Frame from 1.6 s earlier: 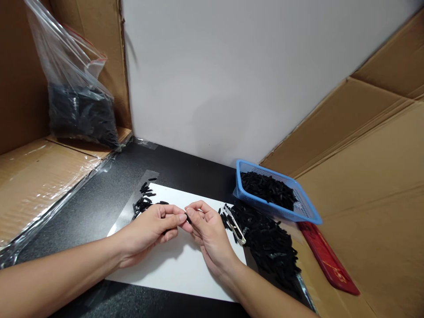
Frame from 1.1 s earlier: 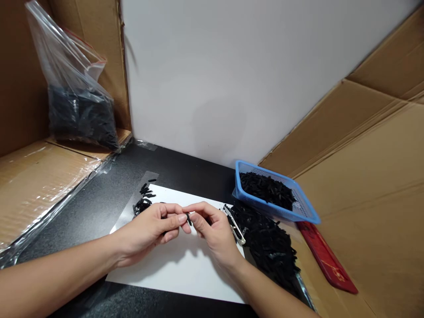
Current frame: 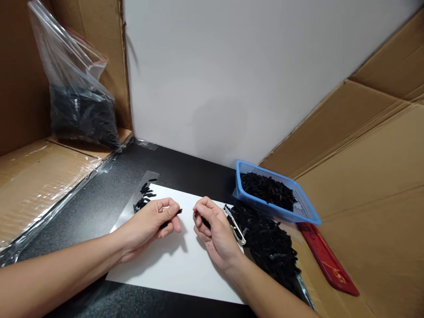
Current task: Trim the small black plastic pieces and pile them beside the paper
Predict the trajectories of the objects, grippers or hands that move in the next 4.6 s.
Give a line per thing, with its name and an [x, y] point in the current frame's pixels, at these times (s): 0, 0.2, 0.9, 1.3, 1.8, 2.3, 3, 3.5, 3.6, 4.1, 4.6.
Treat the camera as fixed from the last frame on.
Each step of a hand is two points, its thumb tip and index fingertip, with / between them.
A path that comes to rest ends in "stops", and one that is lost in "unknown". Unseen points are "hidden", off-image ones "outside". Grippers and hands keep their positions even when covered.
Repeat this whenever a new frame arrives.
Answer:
left hand: [185, 201]/[180, 220] [184, 199]/[176, 217] [185, 210]/[181, 206] [183, 211]/[188, 203] [186, 207]/[186, 208] [187, 209]/[184, 213] [183, 210]/[186, 207] [190, 214]/[179, 221] [188, 216]/[183, 218] [189, 209]/[187, 219] [190, 213]/[193, 205]
right hand: [196, 204]/[197, 213] [194, 202]/[188, 216] [191, 207]/[195, 214] [195, 201]/[193, 214] [190, 205]/[190, 210] [197, 202]/[198, 210] [192, 205]/[193, 210] [187, 207]/[189, 214] [189, 205]/[191, 212] [195, 203]/[196, 210] [193, 206]/[189, 207]

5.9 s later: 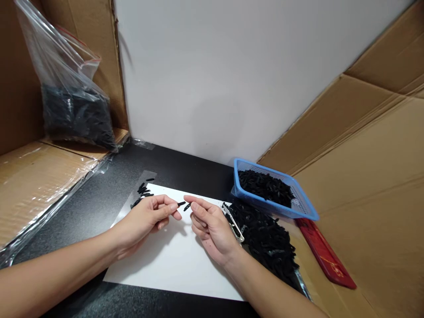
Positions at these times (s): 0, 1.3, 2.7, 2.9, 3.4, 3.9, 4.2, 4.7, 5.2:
bunch of small black plastic pieces: hidden hidden hidden [201, 212] [199, 219] [197, 226] [198, 223] stops
left hand: [182, 203]/[179, 215] [177, 223]/[187, 203] [181, 211]/[186, 200] [180, 213]/[186, 200] [182, 207]/[176, 196] [181, 214]/[178, 193] [179, 215]/[183, 200] [160, 205]/[158, 211] [185, 208]/[178, 214]
right hand: [191, 204]/[184, 199] [190, 202]/[185, 211] [187, 202]/[184, 207] [184, 206]/[182, 210] [191, 202]/[187, 203] [184, 205]/[180, 206] [183, 206]/[185, 210] [191, 203]/[194, 209] [184, 206]/[183, 210]

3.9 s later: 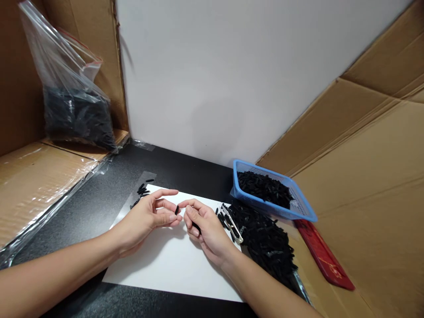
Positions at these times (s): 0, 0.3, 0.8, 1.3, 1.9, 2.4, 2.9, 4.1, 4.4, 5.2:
bunch of small black plastic pieces: [196, 227] [197, 224] [199, 219] [197, 221] [195, 223] [202, 215] [197, 222] [197, 224] [198, 216] [196, 225]
left hand: [180, 214]/[178, 194] [179, 216]/[183, 201] [160, 206]/[158, 212] [185, 209]/[177, 215] [184, 212]/[176, 210] [179, 219]/[184, 210] [181, 211]/[180, 202] [180, 212]/[182, 202] [184, 216]/[186, 201] [178, 206]/[174, 193]
right hand: [184, 206]/[180, 207] [183, 207]/[184, 211] [191, 204]/[193, 210] [183, 207]/[183, 211] [190, 200]/[181, 209] [186, 205]/[185, 211] [191, 202]/[190, 216] [189, 202]/[189, 212] [180, 210]/[180, 214] [188, 203]/[188, 212]

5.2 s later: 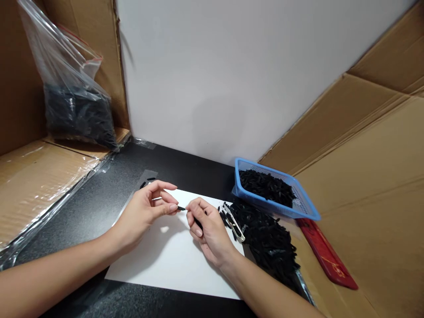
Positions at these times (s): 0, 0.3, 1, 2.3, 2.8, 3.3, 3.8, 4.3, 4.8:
bunch of small black plastic pieces: [198, 223] [203, 212] [214, 211] [205, 211] [206, 208] [206, 209] [201, 213] [204, 218] [262, 176]
left hand: [179, 204]/[175, 191] [179, 218]/[180, 193] [157, 209]/[157, 217] [189, 203]/[181, 214] [185, 209]/[187, 203] [188, 206]/[185, 204] [188, 214]/[180, 208] [185, 205]/[186, 199] [185, 205]/[187, 203]
right hand: [190, 201]/[190, 210] [186, 206]/[185, 207] [195, 205]/[194, 207] [191, 199]/[192, 207] [194, 200]/[191, 202] [194, 201]/[190, 200] [188, 204]/[187, 209] [200, 200]/[201, 209] [247, 165]/[244, 176]

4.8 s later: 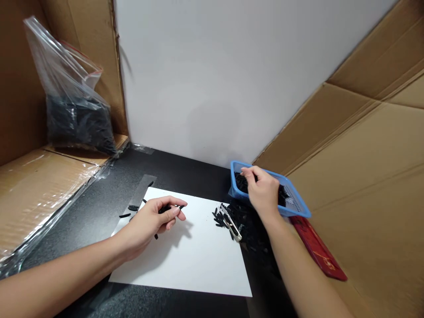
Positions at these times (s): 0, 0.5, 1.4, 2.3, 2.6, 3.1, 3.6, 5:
bunch of small black plastic pieces: [166, 209] [165, 212] [166, 211] [167, 212] [166, 212] [168, 211] [171, 211] [172, 217]
left hand: [185, 208]/[187, 206] [184, 206]/[187, 200] [187, 207]/[189, 201] [185, 210]/[189, 206] [185, 208]/[188, 204] [185, 207]/[183, 202] [189, 211]/[184, 210] [192, 208]/[190, 223]
right hand: [241, 169]/[239, 178] [287, 185]/[279, 181] [301, 226]/[314, 232] [251, 186]/[247, 183] [250, 180]/[246, 180] [189, 197]/[182, 211] [189, 201]/[190, 212] [187, 203]/[189, 210]

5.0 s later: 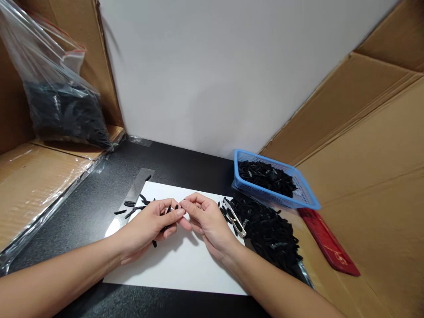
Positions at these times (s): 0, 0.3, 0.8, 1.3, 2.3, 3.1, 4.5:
left hand: [188, 206]/[187, 221] [185, 207]/[188, 207] [187, 206]/[187, 218] [186, 212]/[180, 213] [183, 208]/[183, 207] [182, 199]/[180, 217] [181, 203]/[182, 213]
right hand: [183, 200]/[186, 207] [189, 196]/[196, 205] [188, 196]/[194, 207] [197, 196]/[190, 202] [186, 198]/[180, 201] [206, 221]/[206, 228] [188, 198]/[186, 202]

